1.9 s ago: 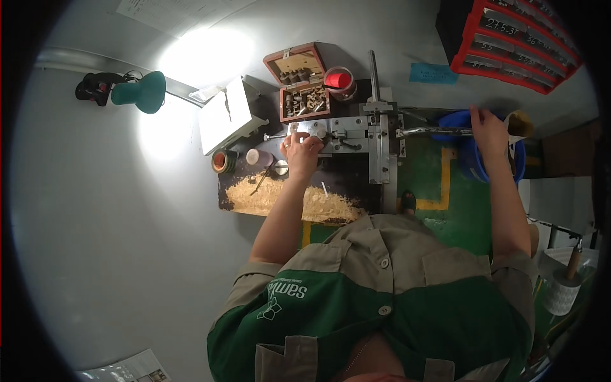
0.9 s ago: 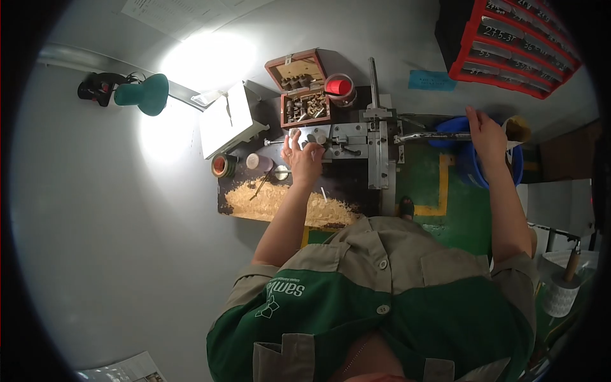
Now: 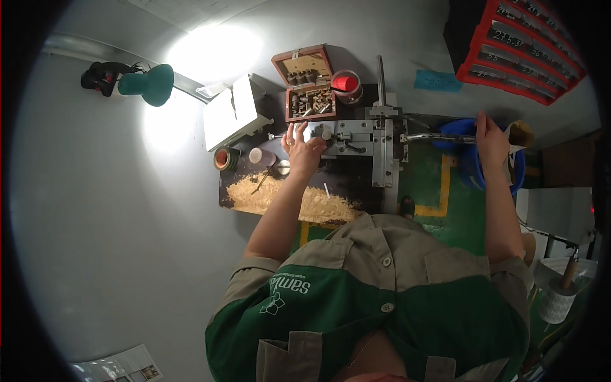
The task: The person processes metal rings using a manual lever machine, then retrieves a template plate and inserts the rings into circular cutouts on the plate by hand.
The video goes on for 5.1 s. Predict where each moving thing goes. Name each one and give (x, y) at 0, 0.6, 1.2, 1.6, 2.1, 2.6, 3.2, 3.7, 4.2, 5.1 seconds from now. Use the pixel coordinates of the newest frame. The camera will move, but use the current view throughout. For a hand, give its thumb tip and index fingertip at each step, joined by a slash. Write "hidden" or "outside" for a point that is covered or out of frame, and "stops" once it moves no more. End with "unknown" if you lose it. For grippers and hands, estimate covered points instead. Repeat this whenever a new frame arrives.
left hand: (324, 147)/(323, 143) (324, 147)/(323, 144) (325, 150)/(324, 146) (324, 149)/(324, 145) (325, 149)/(324, 146) (326, 149)/(324, 145) (321, 149)/(320, 147) (318, 149)/(318, 147) (321, 149)/(318, 146) (326, 153)/(333, 132)

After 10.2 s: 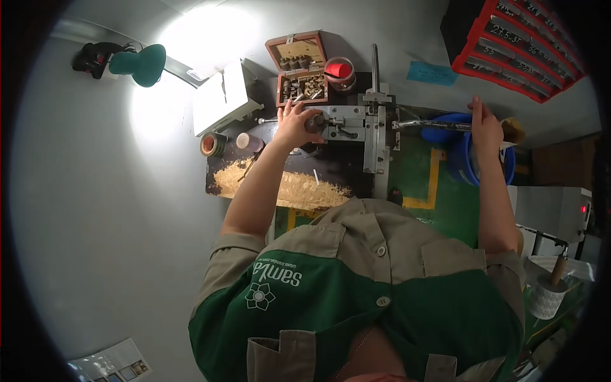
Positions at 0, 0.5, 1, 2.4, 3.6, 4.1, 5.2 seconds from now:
left hand: (320, 143)/(318, 111) (323, 143)/(318, 111) (327, 137)/(314, 110) (308, 137)/(320, 111) (316, 138)/(314, 110) (318, 138)/(311, 111) (322, 135)/(308, 113)

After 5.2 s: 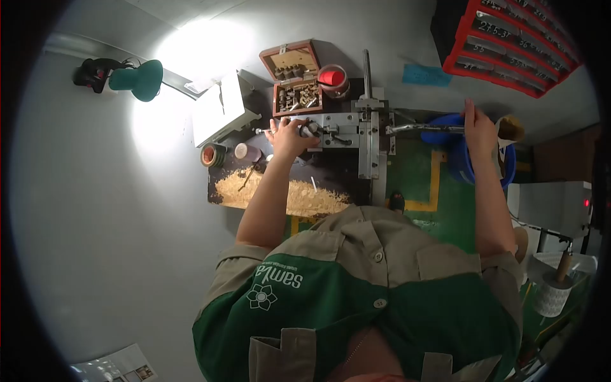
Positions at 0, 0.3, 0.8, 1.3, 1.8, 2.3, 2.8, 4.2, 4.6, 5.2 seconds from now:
left hand: (317, 143)/(303, 122) (316, 143)/(303, 122) (314, 146)/(306, 116) (319, 138)/(310, 120) (317, 140)/(311, 120) (305, 146)/(310, 119) (311, 144)/(305, 120) (319, 140)/(295, 119) (318, 144)/(292, 114) (316, 145)/(301, 117)

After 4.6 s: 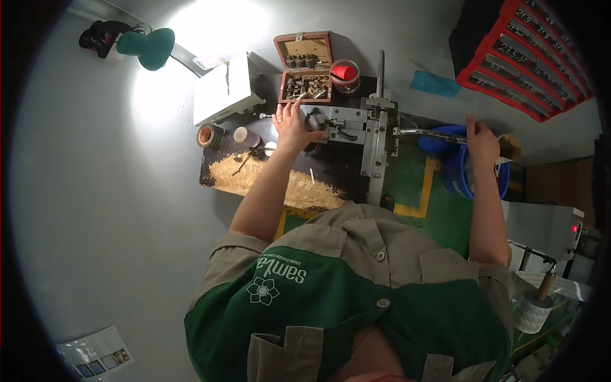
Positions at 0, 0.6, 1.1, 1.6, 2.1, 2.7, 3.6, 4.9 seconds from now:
left hand: (324, 136)/(301, 102) (322, 137)/(310, 107) (318, 138)/(322, 112) (316, 138)/(323, 113) (320, 136)/(322, 109) (322, 137)/(321, 110) (316, 137)/(316, 102) (314, 137)/(320, 109)
right hand: (470, 118)/(474, 128) (470, 114)/(473, 121) (471, 115)/(474, 124) (470, 116)/(473, 125) (469, 115)/(473, 126) (472, 115)/(472, 128) (472, 116)/(473, 126) (476, 104)/(474, 109)

